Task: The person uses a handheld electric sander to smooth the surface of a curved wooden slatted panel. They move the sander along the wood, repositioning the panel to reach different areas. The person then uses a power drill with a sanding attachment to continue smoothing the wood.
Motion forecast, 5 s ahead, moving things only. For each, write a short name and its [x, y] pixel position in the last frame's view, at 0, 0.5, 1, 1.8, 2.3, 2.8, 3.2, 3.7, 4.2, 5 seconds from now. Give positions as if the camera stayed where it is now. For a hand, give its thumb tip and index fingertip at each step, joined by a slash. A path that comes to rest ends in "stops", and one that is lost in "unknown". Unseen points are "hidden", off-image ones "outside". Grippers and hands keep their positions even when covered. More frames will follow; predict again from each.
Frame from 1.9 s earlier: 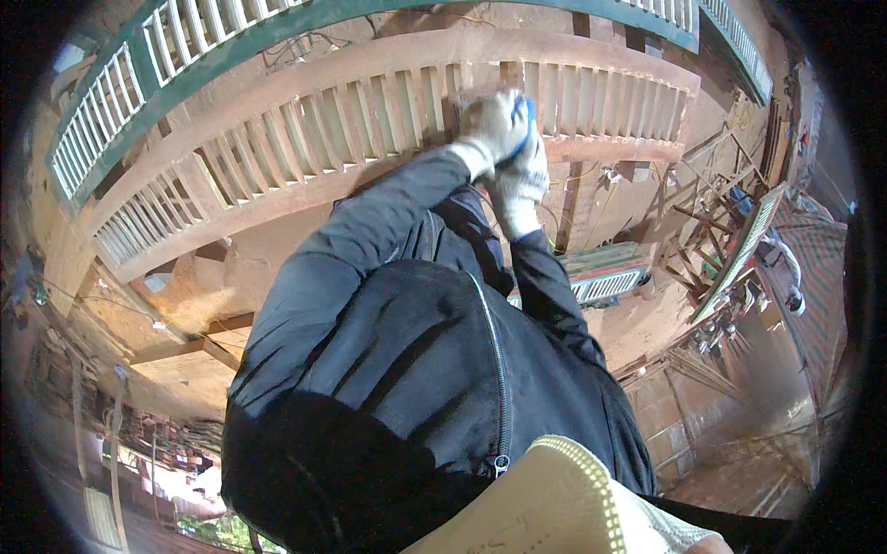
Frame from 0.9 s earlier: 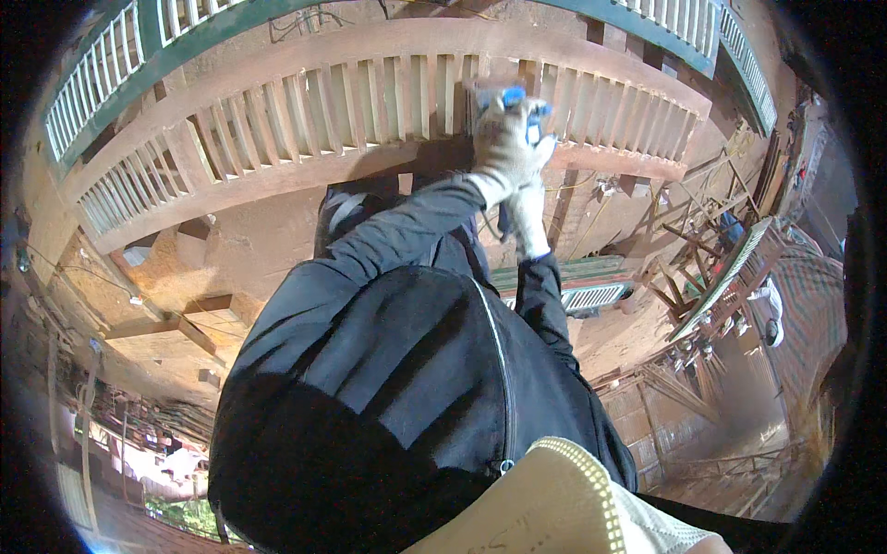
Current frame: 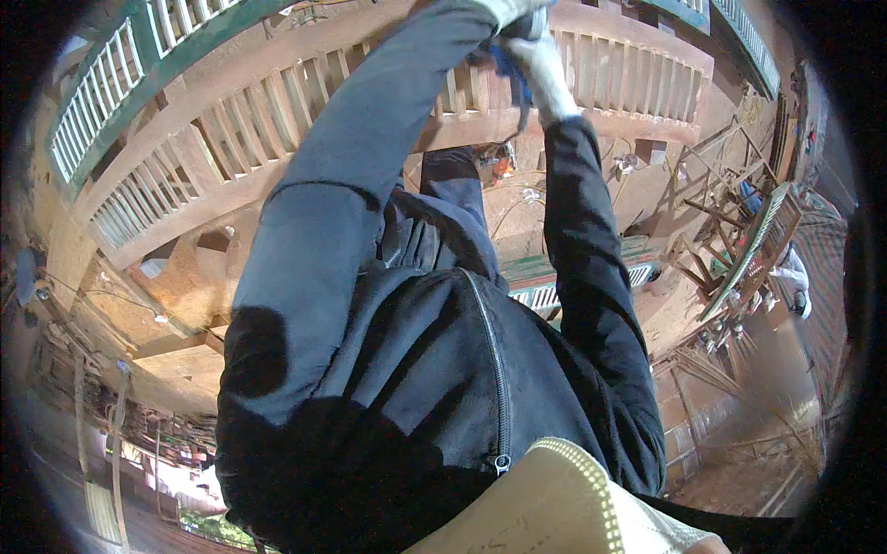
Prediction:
blue handheld electric sander: [516, 33] [426, 155] [329, 166] [428, 145] [482, 120] [358, 132] [490, 120] [467, 134] [251, 194] [566, 128]
left hand: outside [402, 139]/[396, 136] [286, 148]/[287, 143] [383, 120]/[383, 127] [440, 93]/[437, 108] [297, 114]/[316, 112] [458, 86]/[453, 96] [433, 109]/[427, 110] [206, 184]/[220, 179] [556, 92]/[545, 97]
right hand: [501, 37]/[501, 27] [469, 192]/[438, 130] [372, 180]/[344, 140] [456, 162]/[428, 113] [509, 141]/[506, 109] [382, 153]/[368, 104] [509, 143]/[511, 107] [495, 152]/[476, 101] [282, 192]/[275, 171] [572, 151]/[575, 103]

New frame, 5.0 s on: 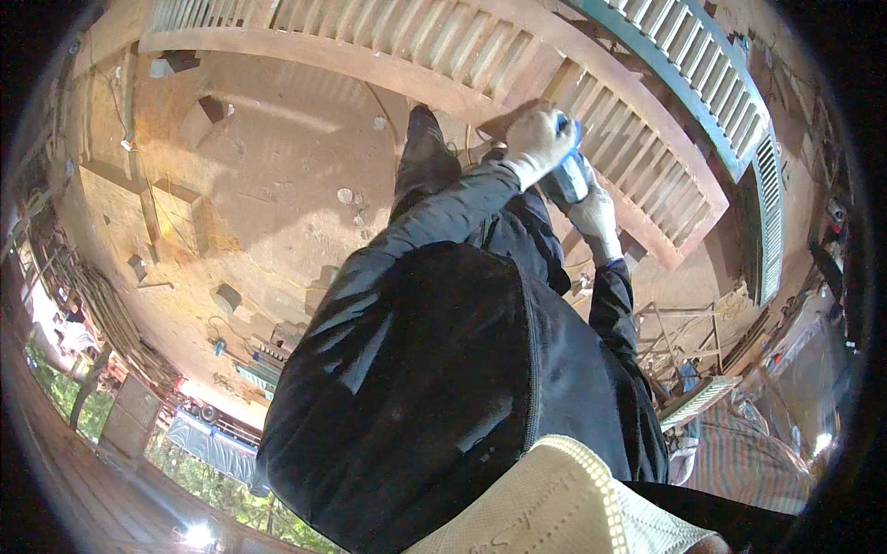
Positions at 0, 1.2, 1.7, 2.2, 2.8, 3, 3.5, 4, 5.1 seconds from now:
blue handheld electric sander: [563, 166] [407, 12] [506, 90] [502, 60] [553, 144] [595, 199] [553, 147] [515, 127] [463, 99]
left hand: [573, 124]/[560, 128] outside [533, 43]/[524, 46] [472, 81]/[509, 27] [518, 147]/[559, 120] [577, 200]/[591, 184] [528, 145]/[543, 121] [461, 126]/[472, 89] [395, 97]/[412, 66]
right hand: [555, 192]/[583, 155] [414, 39]/[439, 9] [464, 117]/[502, 108] [388, 72]/[410, 78] [542, 178]/[575, 155] [590, 221]/[620, 199] [541, 162]/[563, 137] [493, 128]/[509, 113] [439, 94]/[447, 85]

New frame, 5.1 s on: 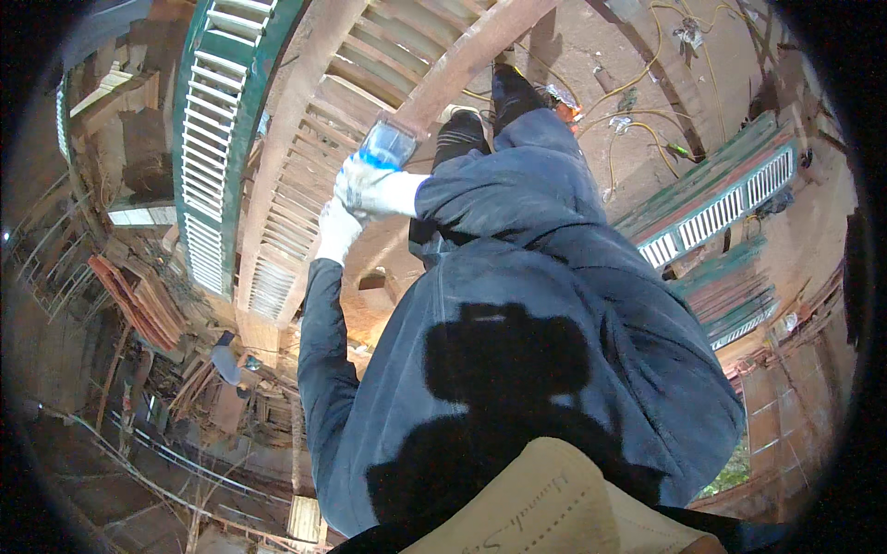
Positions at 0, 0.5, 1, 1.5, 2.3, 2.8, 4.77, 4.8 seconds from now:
blue handheld electric sander: [380, 158] [473, 40] [428, 74] [384, 145] [501, 53] [375, 178] [402, 96] [394, 91]
left hand: [369, 211]/[347, 191] [480, 57]/[455, 28] [428, 92]/[409, 64] [380, 202]/[352, 186] [486, 73]/[472, 46] [375, 226]/[349, 211] [423, 125]/[407, 120] [413, 115]/[396, 113]
right hand: [362, 192]/[356, 184] [482, 59]/[468, 33] [434, 103]/[420, 76] [367, 189]/[361, 183] [500, 73]/[481, 39] [362, 224]/[346, 214] [414, 114]/[370, 98] [400, 108]/[358, 92]

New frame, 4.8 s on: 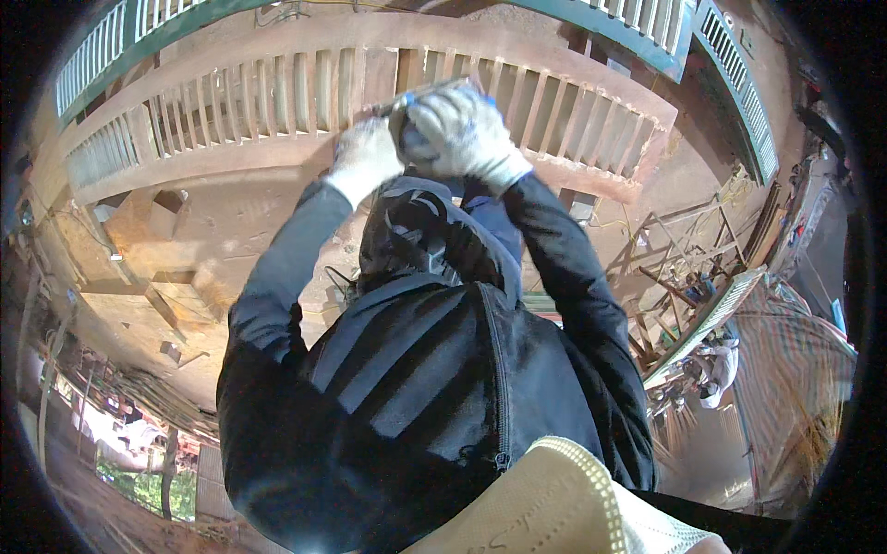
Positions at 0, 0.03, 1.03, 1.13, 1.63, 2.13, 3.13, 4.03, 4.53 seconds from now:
blue handheld electric sander: [421, 127] [423, 118] [440, 149] [435, 165] [440, 175] [465, 36] [463, 5] [385, 112] [373, 129]
left hand: [400, 154]/[389, 133] [403, 141]/[389, 121] [441, 189]/[417, 185] [443, 199]/[417, 191] [445, 215]/[418, 222] [448, 67]/[431, 60] [434, 37]/[417, 35] [390, 159]/[360, 163] [374, 179]/[345, 186]
right hand: [423, 157]/[417, 114] [421, 144]/[416, 100] [453, 188]/[426, 160] [440, 197]/[419, 173] [452, 217]/[426, 191] [480, 66]/[472, 15] [478, 21]/outside [394, 148]/[368, 125] [375, 170]/[352, 153]

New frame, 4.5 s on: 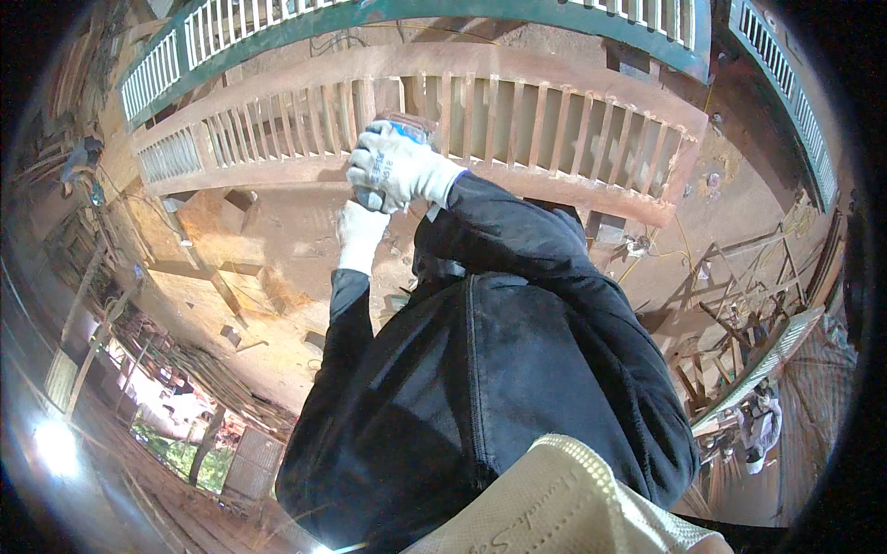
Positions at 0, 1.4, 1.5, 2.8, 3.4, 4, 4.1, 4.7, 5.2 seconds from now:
blue handheld electric sander: [388, 158] [590, 71] [544, 54] [642, 103] [511, 50] [612, 82] [637, 98] [440, 45] [564, 63]
left hand: [393, 202]/[370, 208] [562, 62]/[571, 49] [518, 48]/[532, 29] [621, 102]/[631, 82] [498, 61]/[499, 30] [592, 82]/[602, 63] [616, 95]/[622, 78] [407, 68]/[398, 52] [539, 52]/[557, 33]
right hand: [383, 196]/[360, 180] [585, 95]/[591, 45] [543, 78]/[545, 30] [640, 123]/[661, 91] [520, 62]/[525, 30] [620, 94]/[626, 62] [639, 111]/[648, 77] [461, 71]/[452, 34] [577, 72]/[583, 41]

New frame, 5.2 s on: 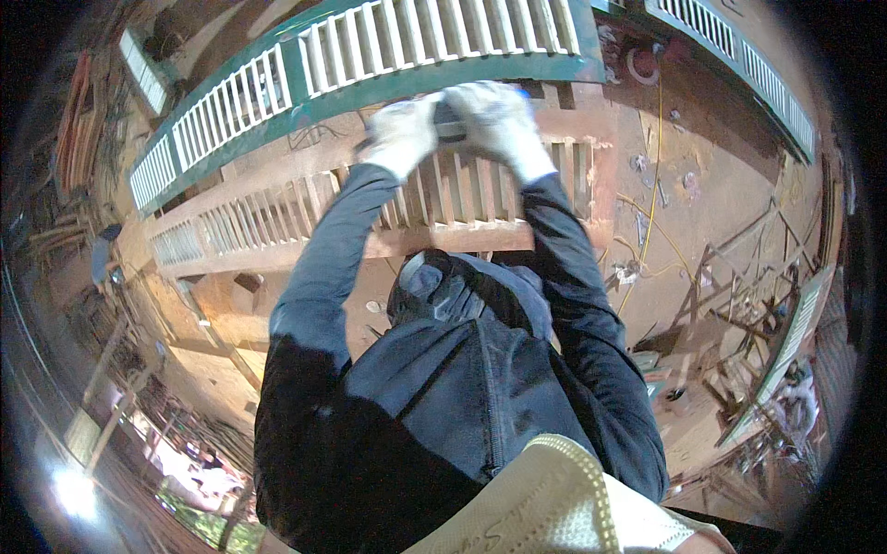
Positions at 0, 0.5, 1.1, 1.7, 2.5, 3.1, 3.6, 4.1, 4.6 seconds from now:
blue handheld electric sander: [448, 122] [574, 129] [339, 154] [589, 137] [330, 168] [548, 153] [575, 191] [592, 101] [607, 154]
left hand: [425, 119]/[439, 95] [552, 119]/[548, 113] [326, 180]/[316, 159] [565, 134]/[558, 129] [310, 201]/[298, 176] [520, 154]/[537, 124] [547, 191]/[568, 156] [576, 104]/[578, 76] [580, 155]/[576, 134]
right hand: [459, 126]/[453, 96] [569, 149]/[578, 100] [332, 176]/[325, 152] [582, 158]/[590, 108] [312, 192]/[309, 172] [542, 167]/[565, 135] [572, 204]/[598, 173] [597, 111]/[613, 79] [595, 169]/[610, 128]

